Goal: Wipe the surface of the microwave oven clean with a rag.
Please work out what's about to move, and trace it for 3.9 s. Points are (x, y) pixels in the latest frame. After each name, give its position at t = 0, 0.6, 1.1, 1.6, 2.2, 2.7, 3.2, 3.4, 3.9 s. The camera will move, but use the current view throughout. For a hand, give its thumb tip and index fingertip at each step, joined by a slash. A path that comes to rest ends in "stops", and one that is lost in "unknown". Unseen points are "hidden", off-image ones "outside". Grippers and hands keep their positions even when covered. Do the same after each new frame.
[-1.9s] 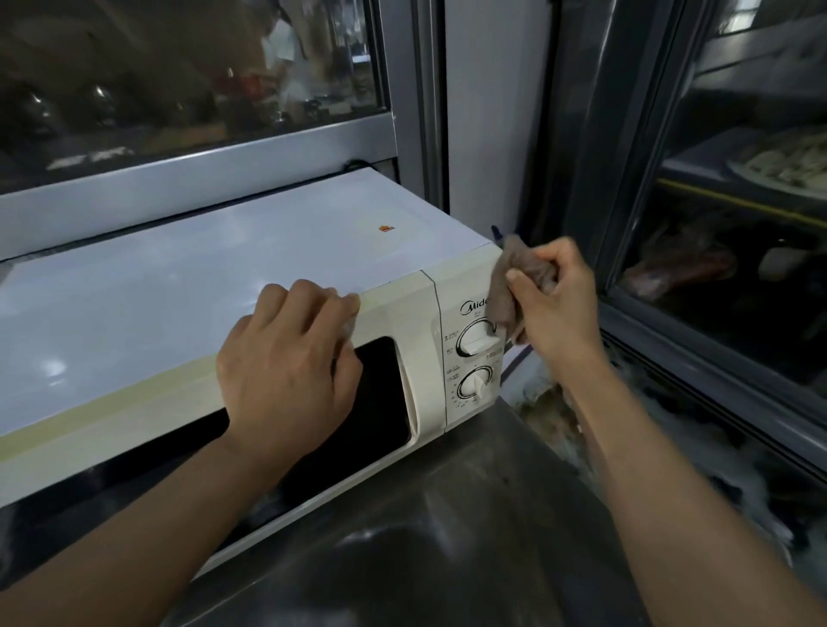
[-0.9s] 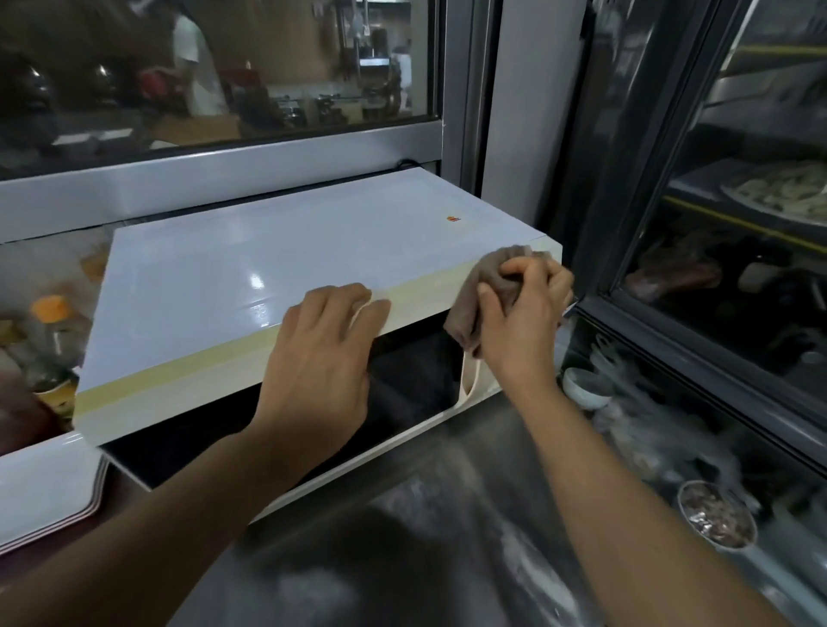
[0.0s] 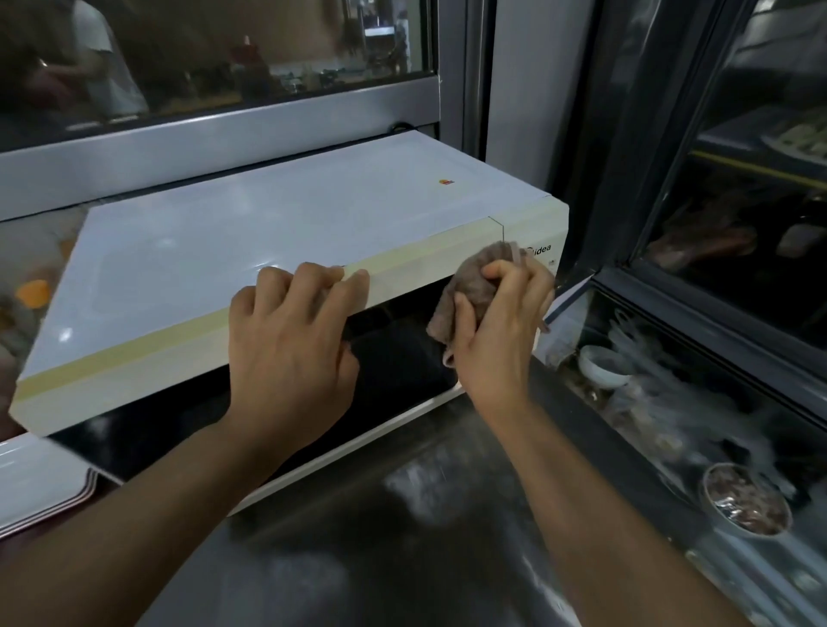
gray-brown rag: (469, 287) (462, 391) (468, 397) (393, 428) (382, 430) (424, 410) (432, 407) (346, 452) (365, 442)
left hand: (337, 340)/(345, 280) (343, 334)/(336, 281) (338, 341)/(338, 279) (304, 330)/(324, 249) (123, 404)/(144, 339) (127, 403)/(145, 338) (64, 434)/(75, 359) (56, 437)/(66, 363) (52, 453)/(67, 364)
right hand: (463, 301)/(483, 280) (459, 388)/(480, 376) (482, 386)/(490, 373) (406, 417)/(424, 406) (378, 433)/(401, 416) (425, 411)/(442, 390) (431, 409)/(445, 392) (339, 457)/(362, 436) (371, 444)/(378, 418)

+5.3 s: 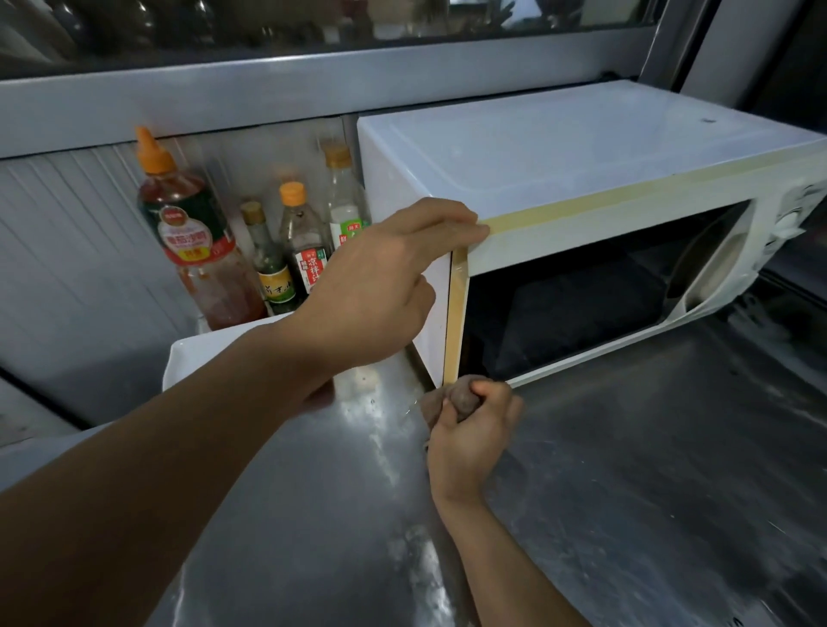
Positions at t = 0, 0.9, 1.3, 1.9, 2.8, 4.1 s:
gray-brown rag: (455, 398) (456, 395) (465, 341) (502, 301) (542, 321) (522, 370)
left hand: (408, 277)/(478, 225) (404, 274)/(464, 232) (421, 261)/(472, 230) (458, 249)/(482, 235) (450, 271)/(482, 230) (462, 273)/(486, 228)
right hand: (455, 404)/(468, 387) (448, 400)/(461, 382) (455, 345)/(481, 313) (527, 287)/(527, 273) (549, 333)/(555, 300) (531, 370)/(533, 354)

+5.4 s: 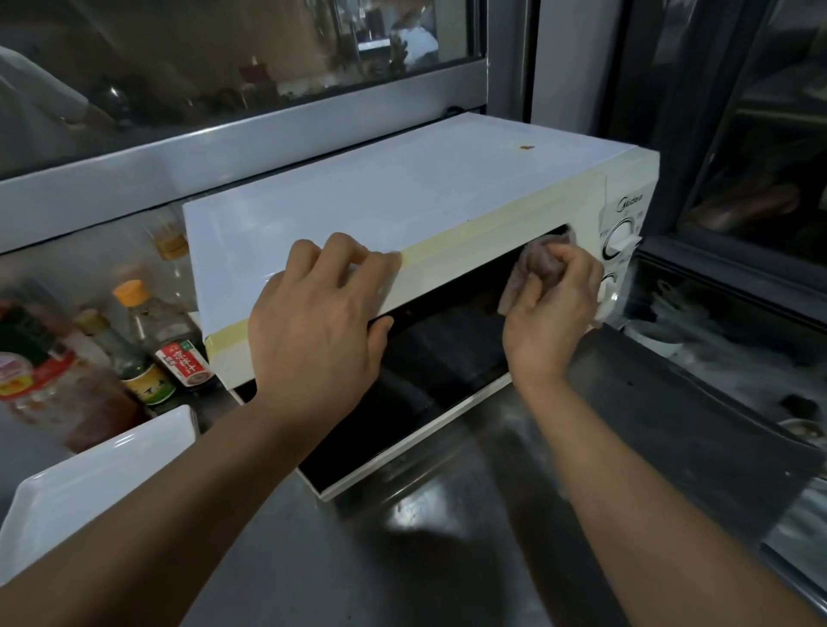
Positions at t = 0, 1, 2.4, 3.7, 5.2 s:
gray-brown rag: (536, 265) (494, 288) (419, 338) (514, 375) (298, 566)
left hand: (378, 318)/(377, 262) (379, 320)/(378, 264) (291, 361)/(310, 288) (283, 356)/(306, 288) (223, 445)/(257, 326)
right hand: (539, 289)/(547, 263) (494, 290)/(500, 276) (414, 345)/(420, 336) (513, 378)/(531, 356) (305, 568)/(302, 513)

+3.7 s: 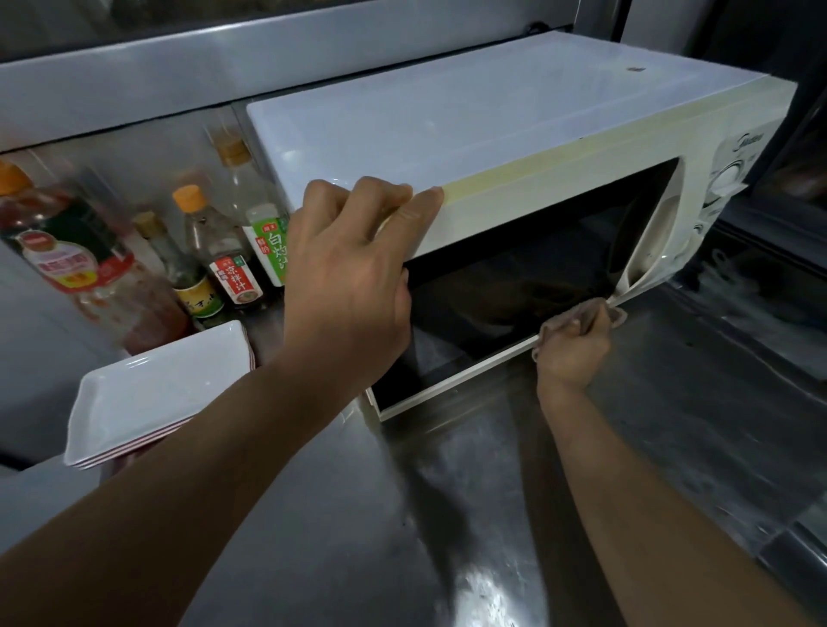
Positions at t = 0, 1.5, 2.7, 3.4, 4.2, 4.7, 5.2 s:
gray-brown rag: (575, 322) (371, 470) (215, 499) (298, 182) (352, 261) (305, 163) (311, 172)
left hand: (379, 262)/(412, 190) (317, 344)/(369, 222) outside (160, 299)/(188, 212) (267, 208)/(285, 122) (257, 189)/(270, 103) (247, 190)/(268, 103)
right hand: (575, 324)/(596, 304) (380, 472)/(376, 423) (229, 507)/(225, 416) (286, 248)/(286, 221) (344, 331)/(330, 285) (298, 231)/(292, 192) (295, 244)/(301, 206)

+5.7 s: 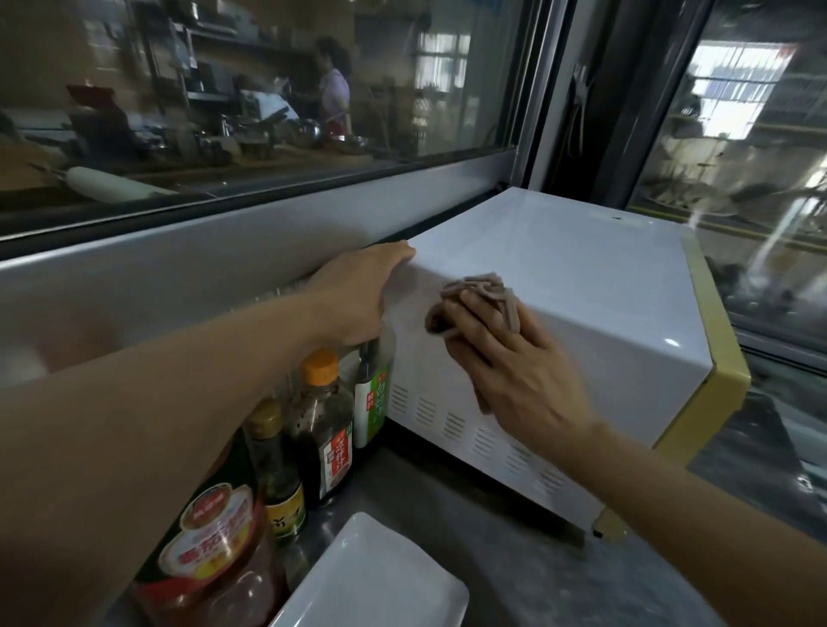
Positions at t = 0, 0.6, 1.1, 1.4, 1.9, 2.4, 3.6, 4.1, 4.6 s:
gray-brown rag: (473, 299) (431, 255) (430, 338) (416, 375) (452, 371) (512, 370) (649, 463) (686, 414) (595, 404)
left hand: (387, 315)/(414, 241) (381, 324)/(408, 231) (377, 352)/(411, 244) (376, 353)/(412, 244) (405, 356)/(464, 259) (420, 376)/(462, 261) (430, 376)/(455, 262) (432, 374)/(455, 263) (407, 356)/(457, 260)
right hand: (485, 366)/(461, 326) (427, 327)/(404, 283) (444, 384)/(411, 349) (422, 428)/(394, 392) (466, 438)/(435, 401) (520, 433)/(481, 385) (649, 508)/(630, 449) (658, 478)/(643, 422) (602, 470)/(566, 411)

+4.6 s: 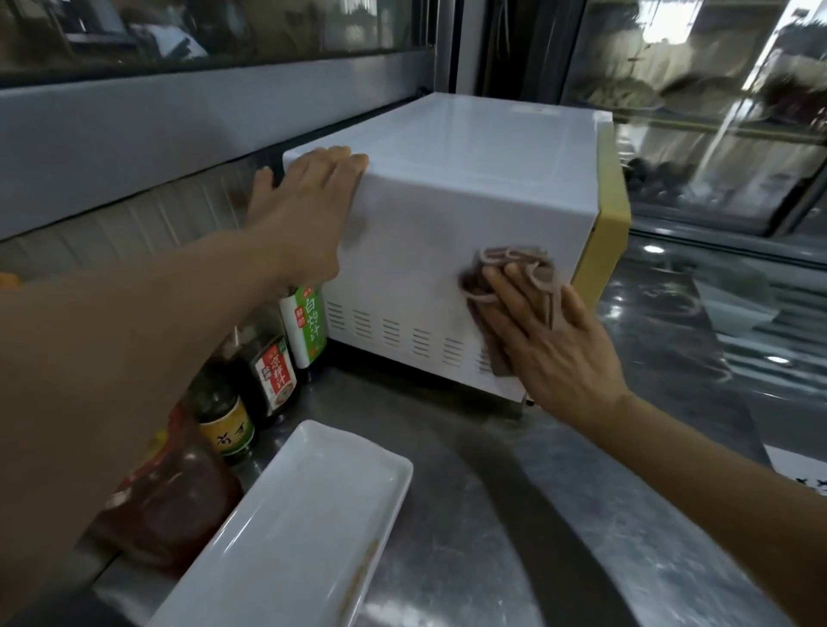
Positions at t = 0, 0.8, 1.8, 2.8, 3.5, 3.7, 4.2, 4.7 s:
gray-brown rag: (509, 278) (413, 332) (379, 329) (408, 340) (482, 365) (435, 349) (497, 371) (367, 339)
left hand: (325, 261)/(358, 152) (303, 243)/(360, 150) (301, 245)/(354, 147) (313, 252)/(354, 149) (322, 253)/(354, 153) stops
right hand: (521, 338)/(482, 288) (438, 371)/(395, 343) (402, 367)/(360, 344) (435, 376)/(388, 359) (511, 409)/(458, 387) (455, 391)/(414, 367) (539, 419)/(484, 394) (385, 364)/(349, 340)

